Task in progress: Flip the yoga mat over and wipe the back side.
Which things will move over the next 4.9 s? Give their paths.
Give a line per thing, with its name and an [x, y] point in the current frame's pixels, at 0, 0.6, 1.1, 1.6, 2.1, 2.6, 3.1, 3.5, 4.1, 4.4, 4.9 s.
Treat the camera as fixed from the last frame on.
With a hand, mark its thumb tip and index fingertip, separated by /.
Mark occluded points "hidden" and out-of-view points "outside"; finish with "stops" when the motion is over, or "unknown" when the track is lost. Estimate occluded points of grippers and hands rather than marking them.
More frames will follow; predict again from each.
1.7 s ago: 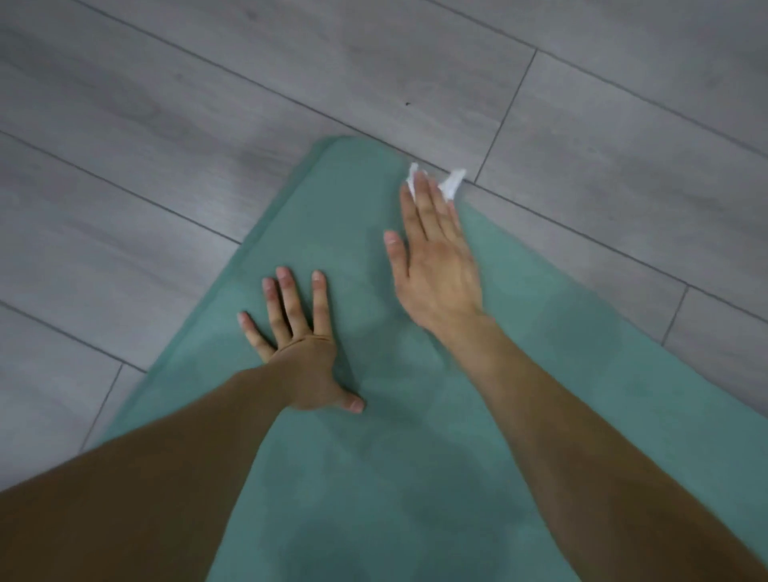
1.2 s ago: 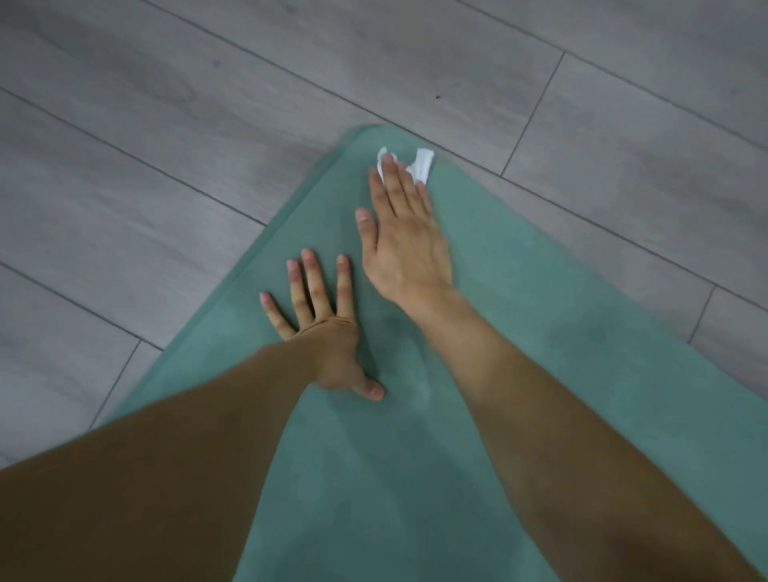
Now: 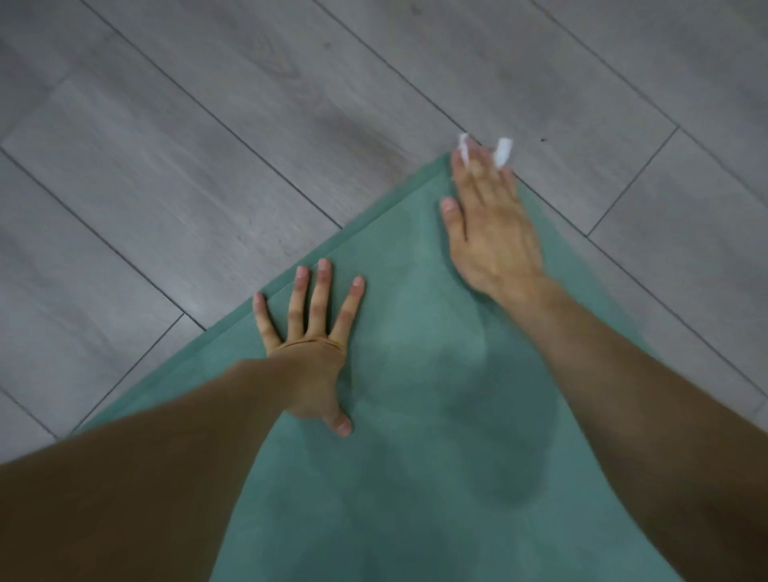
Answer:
white wet wipe: [484, 154] [383, 311] [520, 248] [583, 269] [591, 336] [758, 574] [619, 453] [552, 387] [612, 503] outside outside
left hand: [351, 441]/[351, 276] [357, 441]/[348, 274] [355, 449]/[356, 276] [353, 455]/[358, 279] [354, 457]/[364, 282] [398, 528]/[392, 341] [445, 572]/[421, 383] [427, 530]/[406, 381] [437, 563]/[427, 385] [430, 539]/[418, 430] outside/[396, 510]
right hand: [447, 197]/[466, 146] [385, 378]/[369, 317] [483, 299]/[505, 241] [515, 298]/[566, 254] [508, 355]/[566, 321] [679, 553]/[738, 541] [560, 476]/[599, 440] [487, 392]/[537, 368] [541, 509]/[592, 484] outside/[607, 569] outside

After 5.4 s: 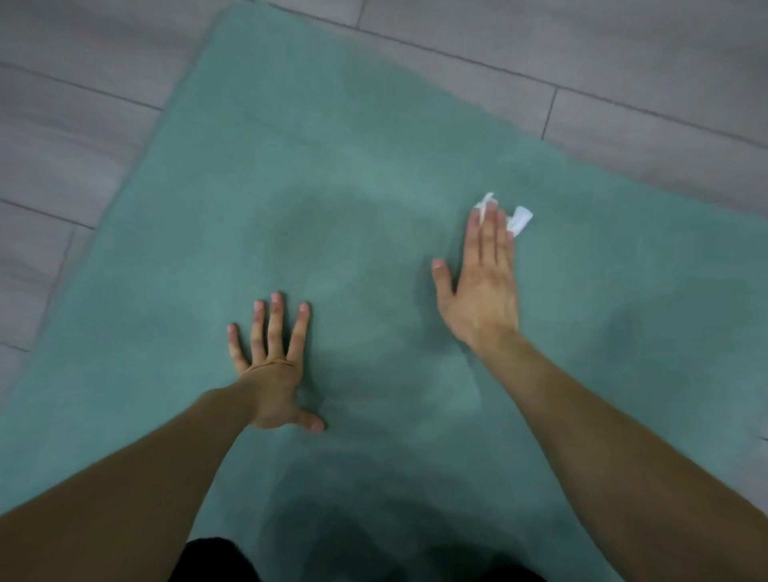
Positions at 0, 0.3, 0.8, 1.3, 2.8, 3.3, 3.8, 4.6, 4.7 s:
green yoga mat: [396, 330] [396, 330] [396, 330] [396, 330] [396, 330] [344, 340] [289, 311] [356, 305] [404, 305]
white wet wipe: [503, 216] [376, 243] [329, 275] [175, 442] hidden hidden hidden hidden hidden
left hand: [330, 433]/[297, 306] [331, 427]/[297, 300] [202, 471]/[200, 383] [114, 539]/[111, 433] outside outside [374, 581]/[437, 529] unknown
right hand: [441, 258]/[482, 211] [368, 297]/[362, 248] [292, 321]/[313, 272] [176, 510]/[160, 454] outside outside outside unknown

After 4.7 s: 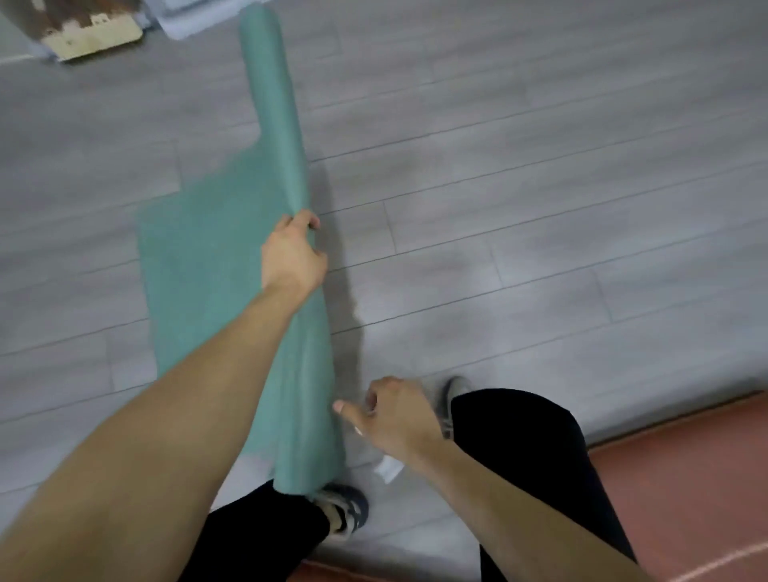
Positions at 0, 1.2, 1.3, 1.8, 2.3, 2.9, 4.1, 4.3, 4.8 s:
green yoga mat: [246, 276] outside outside [690, 208] [620, 251] [609, 242] [610, 265] [613, 266] [630, 287]
white wet wipe: [388, 467] hidden hidden hidden [606, 287] [595, 306] [607, 327] [611, 336] [642, 335]
left hand: [312, 258]/[318, 234] outside outside [638, 253]/[615, 250] [539, 312]/[516, 312] [544, 331]/[510, 323] [576, 364]/[539, 338] [577, 364]/[547, 338] [603, 387]/[604, 366]
right hand: [333, 400]/[373, 415] outside outside [661, 361]/[648, 339] [612, 295]/[602, 277] [602, 307]/[593, 301] [612, 331]/[609, 332] [613, 345]/[607, 338] [654, 341]/[640, 328]

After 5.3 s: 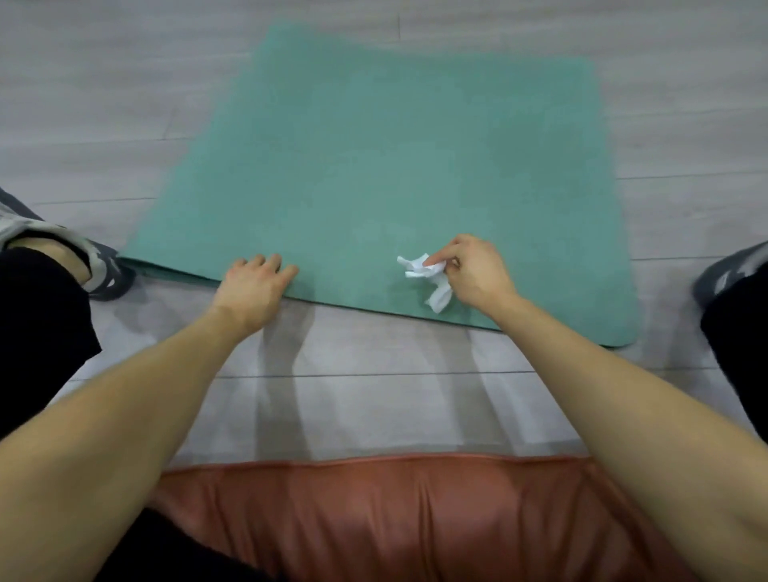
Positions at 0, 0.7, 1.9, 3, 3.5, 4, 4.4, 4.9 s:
green yoga mat: [408, 174] [396, 163] [315, 163] [314, 192] stops
white wet wipe: [430, 277] [480, 255] [400, 275] [301, 386] [305, 358] [326, 304] [338, 313] [411, 266]
left hand: [274, 297]/[284, 276] [401, 303]/[421, 293] [301, 307]/[318, 302] [248, 312]/[256, 254] [248, 314]/[256, 254] [246, 314]/[255, 255] [241, 317]/[252, 258] [254, 326]/[261, 282]
right hand: [456, 266]/[430, 265] [484, 251]/[487, 252] [406, 265]/[393, 264] [305, 392]/[312, 391] [310, 353]/[302, 357] [332, 303]/[326, 304] [348, 314]/[336, 314] [414, 278]/[417, 278]

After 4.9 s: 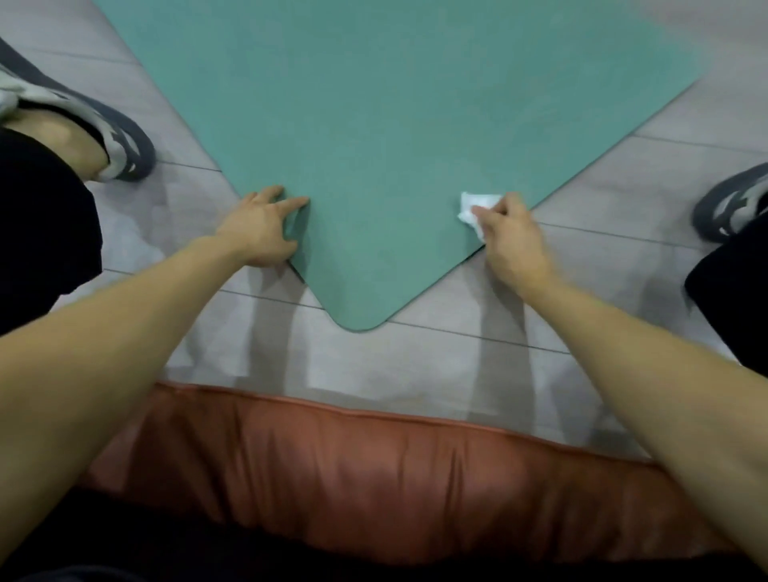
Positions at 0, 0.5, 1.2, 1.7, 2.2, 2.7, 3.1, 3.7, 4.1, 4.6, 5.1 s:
green yoga mat: [390, 90] [390, 90] [390, 90] [390, 90] [390, 90] [377, 54] [349, 59] [345, 95] stops
white wet wipe: [478, 211] [429, 223] [473, 153] [502, 129] [420, 222] [445, 191] [374, 177] [319, 187] [194, 277] [182, 216] [178, 246]
left hand: [289, 245]/[301, 197] [300, 255]/[307, 201] [302, 254]/[307, 198] [301, 254]/[307, 199] [349, 273]/[340, 254] [390, 321]/[394, 278] [332, 272]/[344, 266] [200, 293]/[168, 211] [201, 284]/[173, 210] [203, 285]/[171, 208] [202, 282]/[171, 203]
right hand: [477, 226]/[480, 227] [434, 235]/[431, 236] [469, 164]/[465, 165] [500, 137]/[500, 138] [434, 234]/[419, 218] [454, 218]/[445, 197] [397, 205]/[379, 180] [331, 210]/[319, 196] [216, 291]/[192, 294] [184, 259]/[174, 225] [179, 291]/[174, 251]

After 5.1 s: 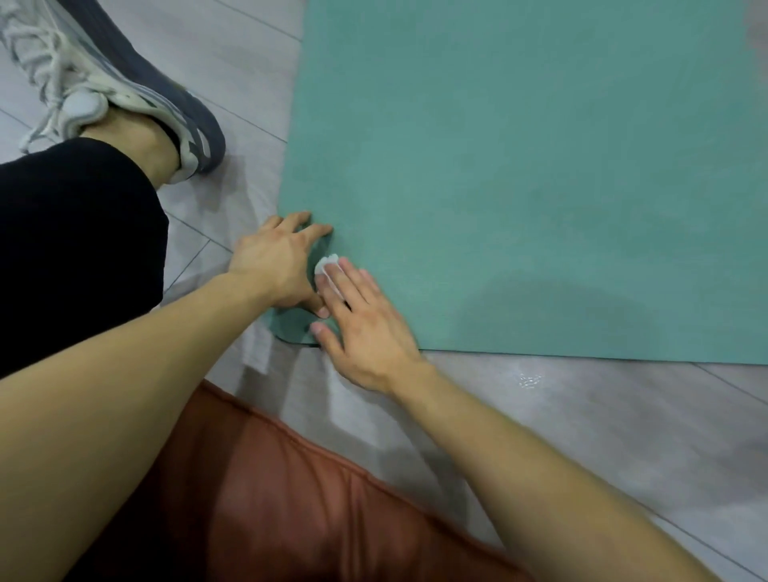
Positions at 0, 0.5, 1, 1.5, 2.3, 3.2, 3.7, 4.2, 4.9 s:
green yoga mat: [528, 156] [528, 156] [528, 156] [528, 156] [528, 156] [528, 156] [528, 156] [544, 141] [520, 145]
white wet wipe: [329, 270] [414, 264] [498, 292] [610, 286] [357, 255] [638, 225] [543, 269] [470, 320] [500, 314]
left hand: [338, 314]/[333, 219] [335, 320]/[332, 221] [315, 326]/[332, 225] [305, 332]/[321, 240] [358, 327]/[376, 210] [350, 338]/[363, 251] [404, 361]/[384, 301] [418, 346]/[424, 331] [370, 338]/[385, 335]
right hand: [316, 318]/[322, 272] [371, 308]/[405, 264] [447, 331]/[484, 290] [582, 309]/[597, 282] [337, 322]/[351, 264] [603, 248]/[623, 221] [521, 311]/[533, 265] [455, 373]/[463, 316] [486, 363]/[489, 312]

